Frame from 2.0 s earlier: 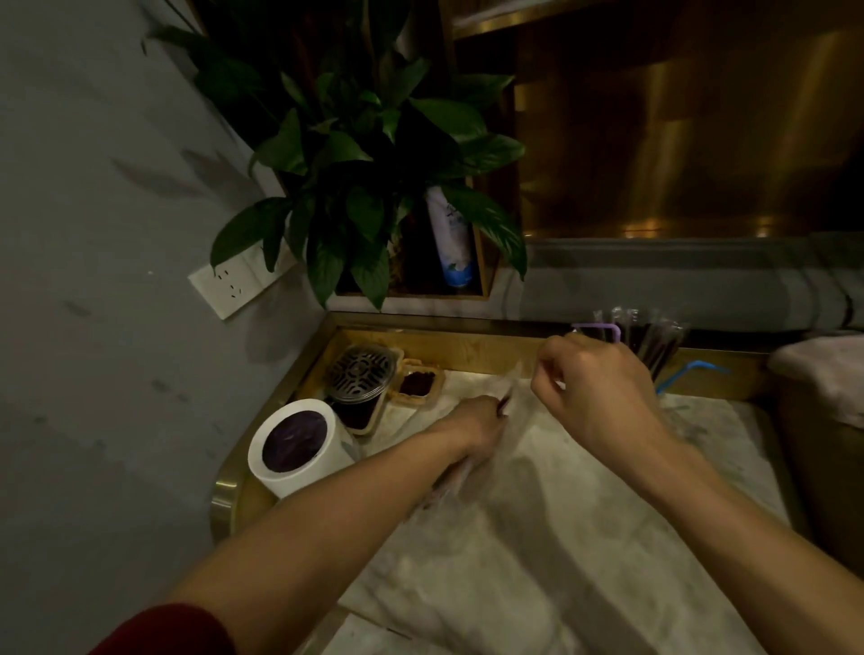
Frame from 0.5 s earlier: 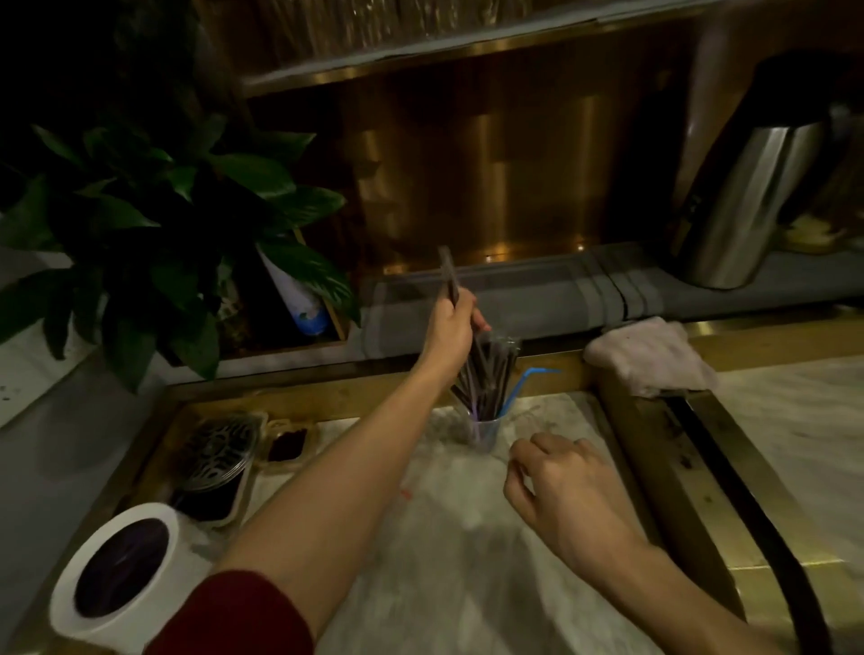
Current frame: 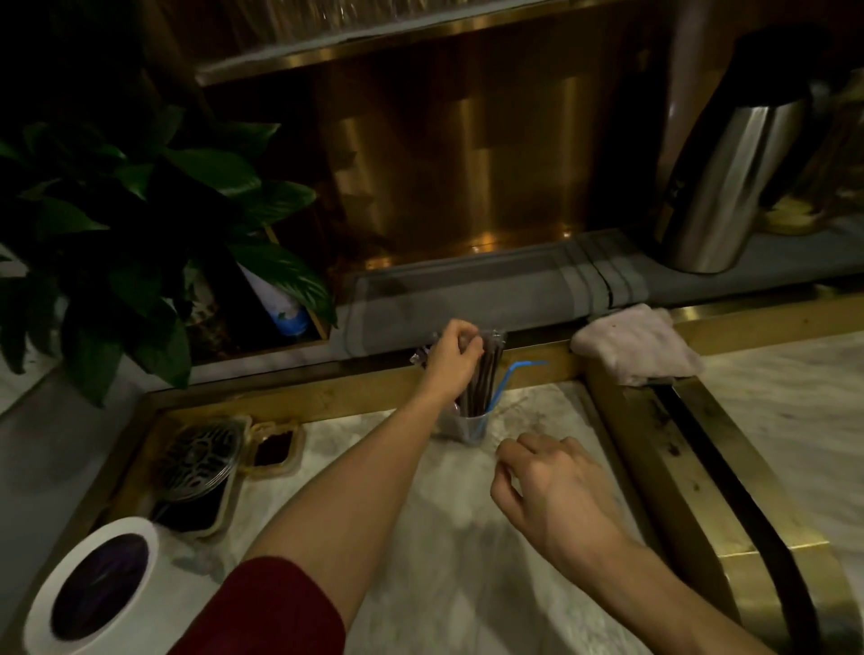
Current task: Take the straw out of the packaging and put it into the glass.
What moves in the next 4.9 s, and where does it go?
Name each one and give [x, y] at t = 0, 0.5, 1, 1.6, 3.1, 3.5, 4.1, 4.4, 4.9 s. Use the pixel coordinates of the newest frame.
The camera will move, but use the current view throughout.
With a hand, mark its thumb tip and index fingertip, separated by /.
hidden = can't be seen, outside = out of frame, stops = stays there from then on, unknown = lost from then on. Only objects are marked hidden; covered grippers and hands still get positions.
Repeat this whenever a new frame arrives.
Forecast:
clear plastic packaging bag: [425, 540] [382, 537] [329, 566] [330, 583] [358, 540] [354, 539] [330, 565] [311, 588] [309, 608]
bunch of red, purple and dark straws: hidden [342, 540] [329, 559] [310, 590] [375, 497] [372, 498] [367, 500] [328, 522] [323, 529]
left hand: [479, 339]/[481, 338] [434, 340]/[429, 329] [373, 400]/[367, 385] [333, 462]/[337, 452] [375, 486]/[356, 479] unknown
right hand: [505, 472]/[513, 485] [459, 443]/[472, 450] [401, 412]/[414, 412] [379, 416]/[384, 415] [407, 430]/[412, 440] [398, 429]/[403, 438] [387, 416]/[394, 423] [362, 410]/[368, 415] [368, 427]/[374, 431]

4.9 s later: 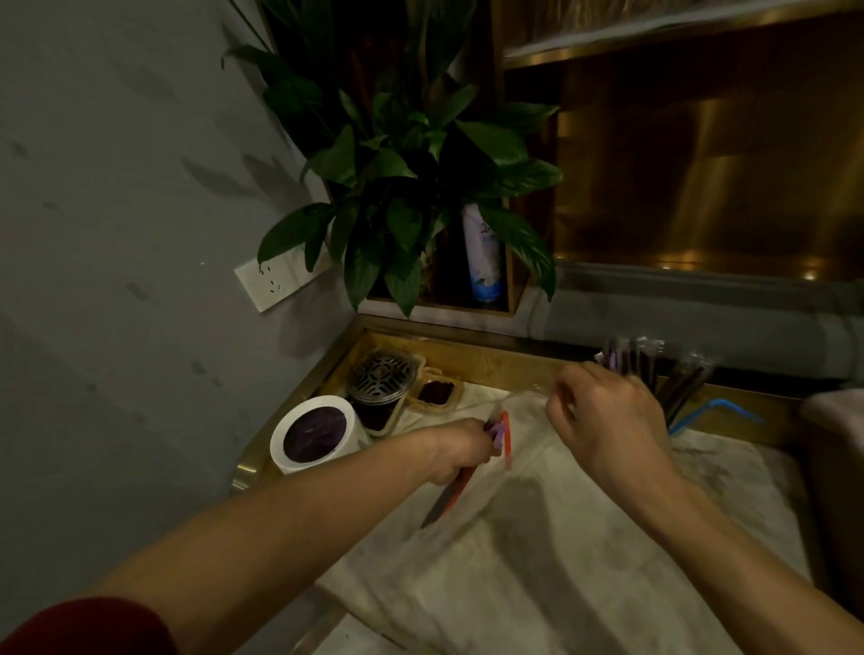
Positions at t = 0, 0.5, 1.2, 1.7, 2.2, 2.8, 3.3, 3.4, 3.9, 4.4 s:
clear plastic packaging bag: [466, 520] [470, 526] [521, 537] [541, 535] [526, 537] [550, 547] stops
bunch of red, purple and dark straws: [466, 473] [511, 416] [668, 278] [659, 364] [653, 404] [653, 404] [653, 404] [653, 404] [656, 391] [659, 394]
left hand: [500, 442]/[504, 456] [540, 362]/[544, 389] [686, 223]/[705, 222] [696, 306]/[693, 305] [661, 374]/[685, 310] [587, 350]/[554, 311] [585, 429]/[541, 396] [618, 433]/[588, 400] [654, 392]/[643, 373] [671, 363]/[678, 370]
right hand: [558, 396]/[563, 402] [601, 427]/[614, 432] [656, 485]/[658, 490] [677, 484]/[674, 493] [660, 477]/[661, 482] [658, 490]/[675, 476] [631, 431]/[672, 411] [632, 426]/[667, 414] [637, 406]/[663, 390] [659, 391]/[669, 379]

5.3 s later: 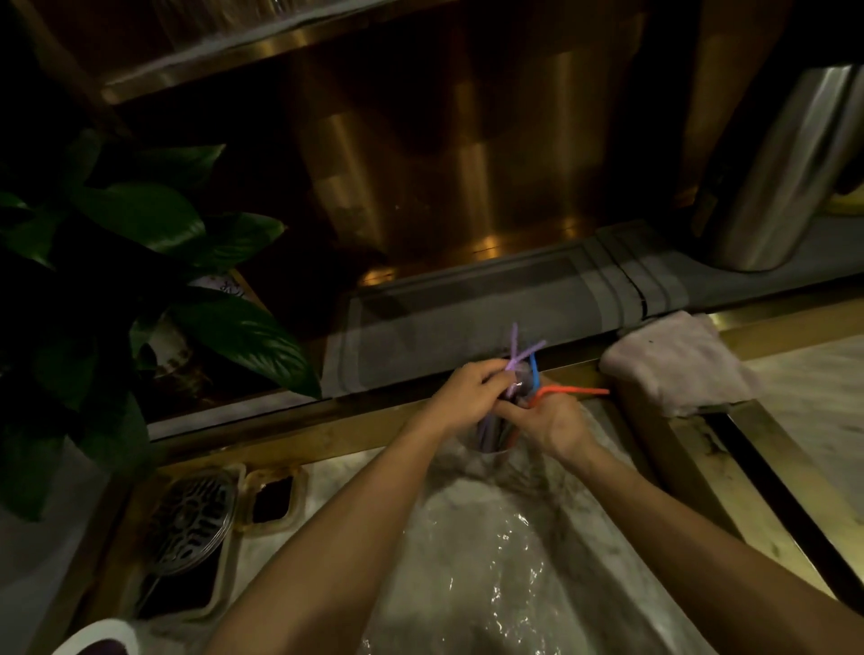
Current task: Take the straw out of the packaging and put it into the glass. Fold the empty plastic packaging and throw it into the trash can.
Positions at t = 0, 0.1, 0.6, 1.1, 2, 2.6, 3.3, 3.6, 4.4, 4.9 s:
clear plastic packaging bag: [479, 581] [479, 581] [479, 581] [479, 581] [479, 581] [479, 581] [472, 609] [430, 612] [324, 584] [328, 544]
bunch of red, purple and dark straws: [508, 405] [509, 405] [509, 408] [497, 414] [480, 439] [481, 450] stops
left hand: [511, 369]/[525, 372] [516, 366]/[529, 373] [512, 381]/[512, 383] [500, 392]/[486, 395] [395, 410]/[395, 413] [250, 581]/[245, 567] outside outside [9, 613]/[52, 552] [40, 482]/[31, 485]
right hand: [494, 403]/[507, 401] [491, 403]/[500, 398] [503, 412]/[502, 402] [488, 414]/[488, 408] [473, 423]/[479, 421] [330, 511]/[337, 508] [382, 523]/[399, 528] [355, 538]/[361, 542] [266, 513]/[262, 530] [277, 472]/[280, 478]

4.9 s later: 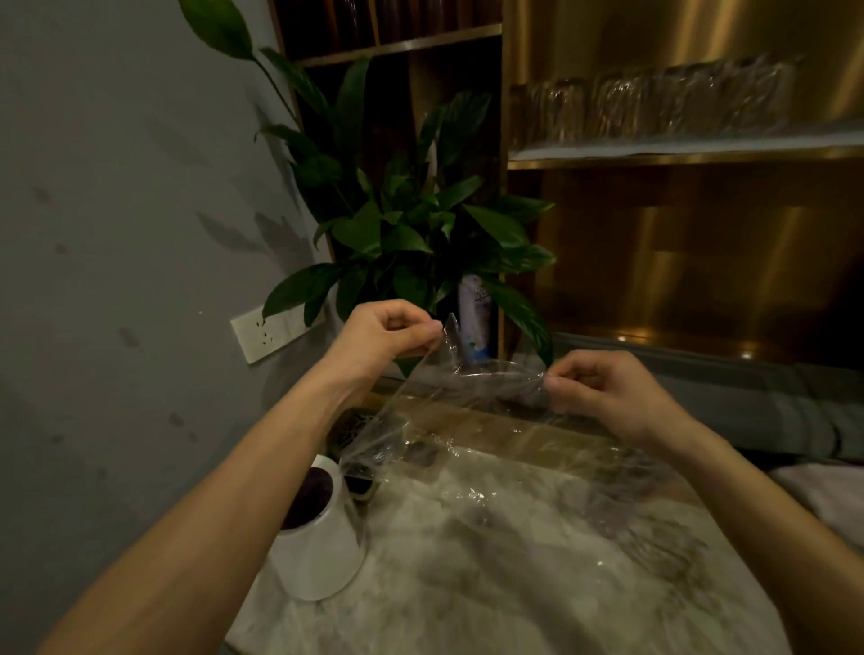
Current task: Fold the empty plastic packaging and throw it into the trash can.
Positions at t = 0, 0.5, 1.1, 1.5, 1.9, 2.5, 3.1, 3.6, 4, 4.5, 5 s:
clear plastic packaging bag: [493, 479] [485, 460] [500, 428] [517, 389] [558, 410] [598, 380] [570, 328] [590, 244] [581, 250] [577, 338] [574, 348]
left hand: [439, 330]/[439, 328] [442, 305]/[446, 307] [514, 249]/[506, 232] [352, 280]/[334, 267] [450, 300]/[459, 304] [495, 217]/[493, 217] [448, 157]/[460, 159] [496, 233]/[509, 245] [479, 239]/[500, 231] [461, 235]/[475, 243] [483, 245]/[486, 244]
right hand: [544, 382]/[541, 388] [547, 386]/[545, 392] [482, 298]/[475, 317] [589, 267]/[566, 281] [703, 292]/[655, 301] [756, 283]/[721, 293] [712, 325]/[666, 311] [721, 278]/[676, 287] [733, 267]/[705, 260] [756, 261]/[751, 251] [731, 254]/[730, 252]

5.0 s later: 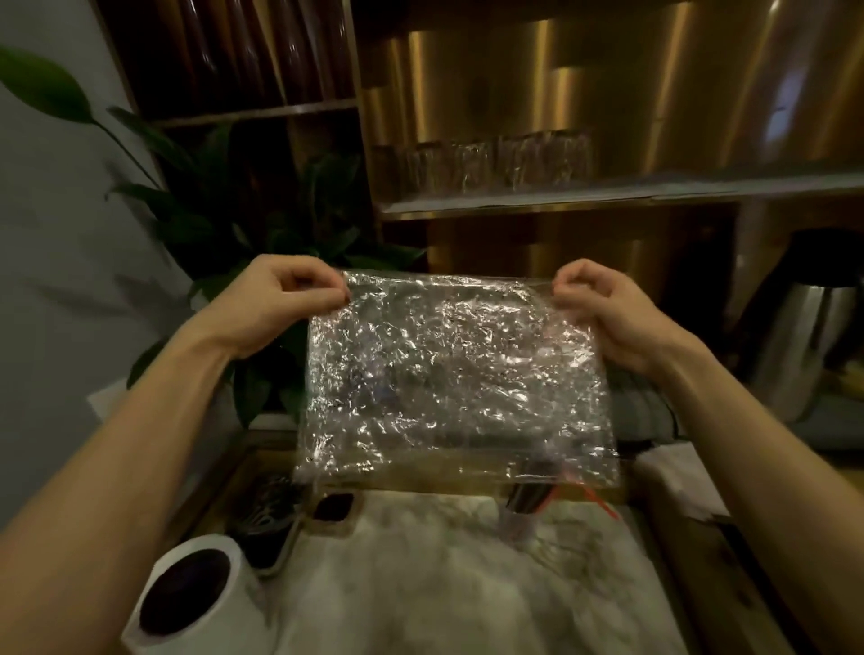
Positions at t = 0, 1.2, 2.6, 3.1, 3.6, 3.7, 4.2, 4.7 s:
clear plastic packaging bag: [456, 378] [457, 347] [479, 406] [483, 424] [489, 352] [493, 354] [510, 381] [503, 406]
left hand: [350, 297]/[353, 296] [415, 301]/[315, 207] [411, 365]/[411, 370] [442, 351]/[451, 359] [482, 360]/[409, 323] [486, 366]/[452, 344] [461, 371]/[487, 361] [434, 387]/[480, 386]
right hand: [553, 288]/[551, 287] [491, 317]/[481, 323] [575, 344]/[567, 356] [500, 383]/[495, 394] [526, 340]/[523, 353] [527, 342]/[524, 354] [555, 368]/[539, 360] [556, 357]/[540, 368]

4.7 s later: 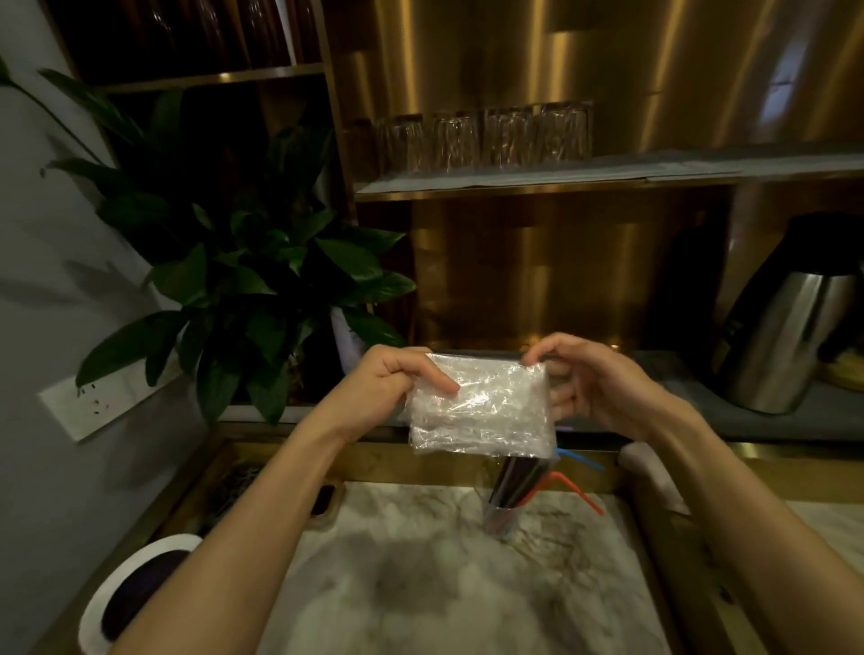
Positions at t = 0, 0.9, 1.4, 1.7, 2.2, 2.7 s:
clear plastic packaging bag: [482, 405] [471, 365] [322, 414] [171, 482] [117, 562] [147, 580]
left hand: [409, 384]/[457, 385] [461, 365]/[441, 333] [296, 412]/[294, 419] [137, 483]/[123, 485] [69, 567]/[74, 570] [111, 595]/[116, 587]
right hand: [540, 353]/[523, 365] [480, 352]/[478, 355] [354, 399]/[345, 398] [204, 468]/[208, 463] [159, 540]/[156, 529] [164, 544]/[163, 523]

